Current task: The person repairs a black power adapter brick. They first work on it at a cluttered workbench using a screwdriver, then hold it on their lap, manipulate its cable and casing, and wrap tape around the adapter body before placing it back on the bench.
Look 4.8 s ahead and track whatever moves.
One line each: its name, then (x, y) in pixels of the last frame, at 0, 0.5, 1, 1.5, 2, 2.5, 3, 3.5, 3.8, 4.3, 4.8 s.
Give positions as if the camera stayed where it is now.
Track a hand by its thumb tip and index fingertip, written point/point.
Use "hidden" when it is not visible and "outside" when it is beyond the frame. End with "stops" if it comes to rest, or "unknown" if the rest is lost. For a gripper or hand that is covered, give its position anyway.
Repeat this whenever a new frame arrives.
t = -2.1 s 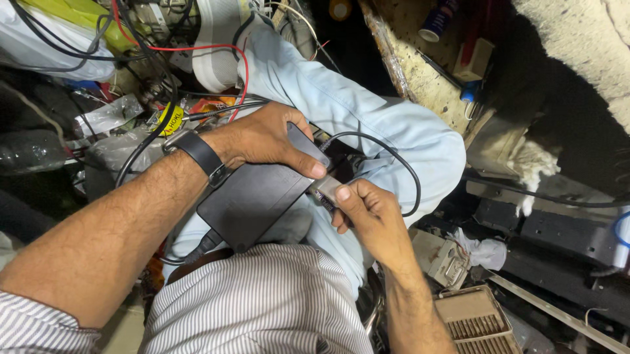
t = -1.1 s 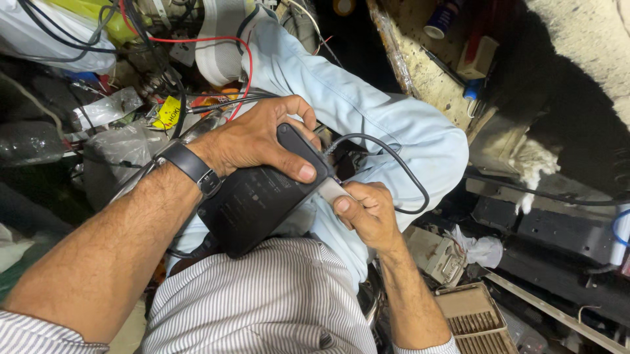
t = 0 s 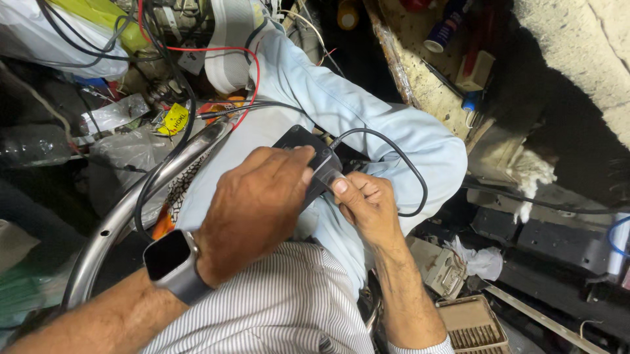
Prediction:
black power adapter brick: (291, 172) (291, 164) (280, 168) (282, 170) (279, 164) (271, 172) (274, 170) (275, 173) (271, 165) (269, 167) (260, 161)
roll of clear tape: (336, 189) (330, 182) (319, 179) (316, 181) (316, 176) (316, 182) (316, 183) (317, 184) (317, 183) (322, 181) (319, 149)
left hand: (313, 185)/(311, 151) (286, 189)/(287, 130) (286, 184)/(292, 130) (283, 181)/(297, 142) (296, 169)/(285, 140) (323, 141)/(283, 143) (309, 114)/(288, 127) (318, 125)/(301, 118) (323, 134)/(292, 129) (324, 151)/(283, 136) (306, 105)/(283, 114)
right hand: (340, 181)/(341, 204) (333, 167)/(330, 194) (327, 170)/(320, 194) (324, 167)/(317, 193) (314, 153)/(312, 180) (317, 151)/(315, 178) (316, 151)/(315, 179) (317, 149)/(315, 178) (317, 148)/(315, 176) (331, 157)/(309, 174) (346, 136)/(323, 161)

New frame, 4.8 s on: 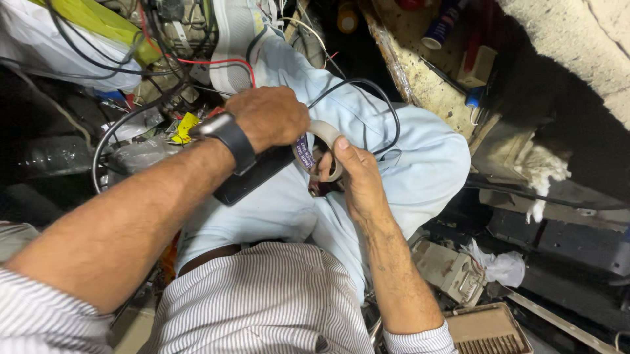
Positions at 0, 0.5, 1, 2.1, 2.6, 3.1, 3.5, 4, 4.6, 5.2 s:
black power adapter brick: (261, 165) (290, 154) (304, 202) (294, 183) stops
roll of clear tape: (318, 151) (360, 167) (379, 223) hidden hidden hidden hidden hidden hidden hidden
left hand: (304, 108)/(283, 119) (355, 73)/(304, 108) (328, 115)/(313, 134) (310, 151)/(309, 122) (309, 169)/(302, 117) (315, 175)/(304, 124) (315, 175)/(301, 122) (316, 174)/(302, 120) (311, 171)/(298, 121) (310, 172)/(295, 121)
right hand: (344, 138)/(323, 163) (379, 147)/(366, 172) (380, 218)/(382, 245) outside (382, 166)/(387, 159) (353, 175)/(355, 167) (347, 177)/(347, 171) (351, 179)/(350, 168) (350, 179)/(348, 165) (343, 175)/(341, 165)

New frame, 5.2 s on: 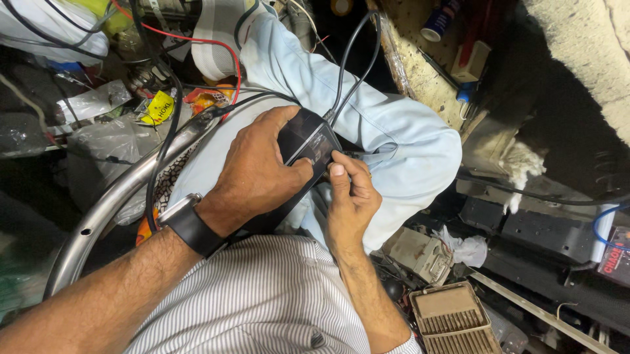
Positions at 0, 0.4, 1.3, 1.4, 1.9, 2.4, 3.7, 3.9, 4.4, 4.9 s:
black power adapter brick: (288, 170) (288, 169) (304, 163) (300, 159) (300, 164) (312, 161) (279, 155) stops
left hand: (304, 163)/(289, 109) (303, 160)/(288, 107) (315, 171)/(301, 112) (313, 166)/(297, 109) (309, 167)/(295, 111) (322, 175)/(322, 118) (311, 195)/(323, 181) (318, 210)/(321, 197) (325, 203)/(308, 203) (325, 208)/(310, 174)
right hand: (336, 166)/(334, 155) (335, 171)/(334, 160) (342, 163)/(339, 168) (348, 167)/(342, 171) (364, 167)/(361, 156) (351, 170)/(346, 171) (324, 222)/(332, 205) (325, 222)/(332, 207) (315, 225)/(325, 209) (469, 211)/(464, 203)

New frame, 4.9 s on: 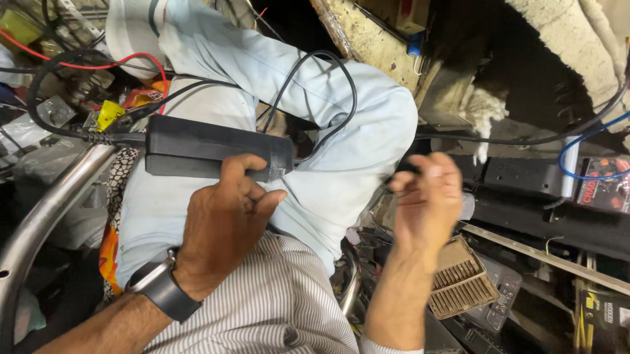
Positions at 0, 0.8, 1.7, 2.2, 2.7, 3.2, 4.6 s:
soldering iron with pale handle: (569, 165) (579, 196) (356, 196) (354, 191) (363, 196) (559, 240) (577, 194)
left hand: (281, 194)/(259, 161) (280, 201)/(269, 140) (282, 210)/(269, 142) (280, 210)/(269, 143) (279, 215)/(266, 138) (274, 211)/(261, 138) (274, 214)/(264, 141)
right hand: (436, 169)/(431, 162) (593, 211)/(569, 198) (391, 195)/(372, 196) (385, 189)/(366, 186) (394, 192)/(375, 194) (579, 259)/(549, 246) (609, 216)/(572, 197)

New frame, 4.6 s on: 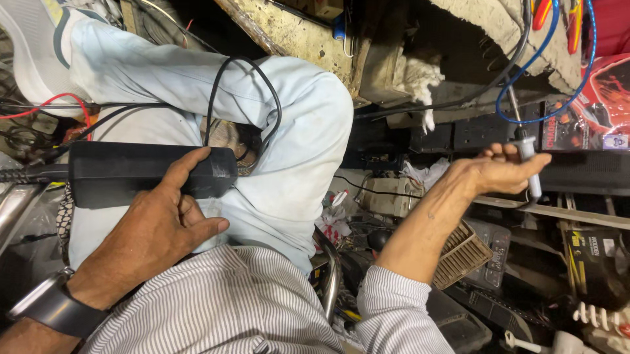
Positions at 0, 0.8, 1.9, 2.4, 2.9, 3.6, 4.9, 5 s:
black power adapter brick: (153, 174) (156, 170) (154, 174) (154, 171) (161, 166) (193, 163) outside outside
soldering iron with pale handle: (524, 143) (506, 104) stops
left hand: (226, 226)/(202, 153) (224, 227)/(202, 147) (50, 153)/(19, 86) unknown
right hand: (557, 158)/(522, 147) (284, 162)/(282, 154) (219, 176)/(216, 141) (218, 170)/(215, 137) (223, 161)/(220, 132) (218, 165)/(218, 127) (240, 151)/(275, 78) (258, 151)/(287, 49)

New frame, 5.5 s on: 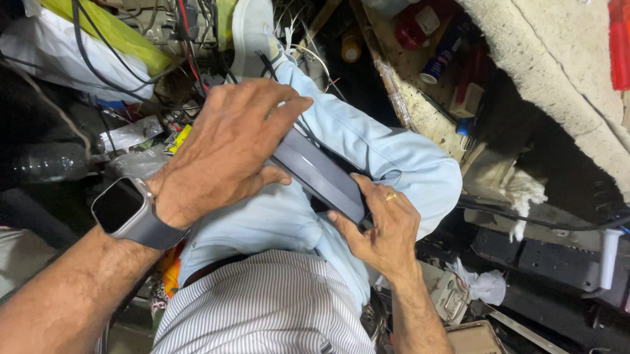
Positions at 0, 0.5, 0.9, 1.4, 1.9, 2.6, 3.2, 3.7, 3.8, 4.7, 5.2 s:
black power adapter brick: (310, 172) (315, 164) (356, 177) (402, 187) (368, 135) (312, 156) (305, 163) (291, 171) (290, 171) (297, 166) (299, 166)
roll of clear tape: outside outside outside outside (470, 189) (363, 187) (363, 179) (362, 177) (362, 176) (371, 194) (374, 193)
left hand: (287, 184)/(295, 113) (296, 160)/(323, 110) (339, 170)/(371, 143) (446, 180)/(452, 95) (403, 141)/(390, 117) (332, 170)/(348, 109) (339, 182)/(364, 155) (348, 161)/(356, 163) (348, 165)/(359, 169) (362, 133)/(356, 133) (366, 125)/(364, 128)
right hand: (329, 216)/(357, 177) (305, 217)/(346, 180) outside outside (448, 228)/(460, 220) (363, 218)/(365, 208) (355, 209)/(363, 201) (363, 206)/(368, 197) (367, 205)/(370, 197) (395, 191)/(387, 209) (407, 219)/(392, 213)

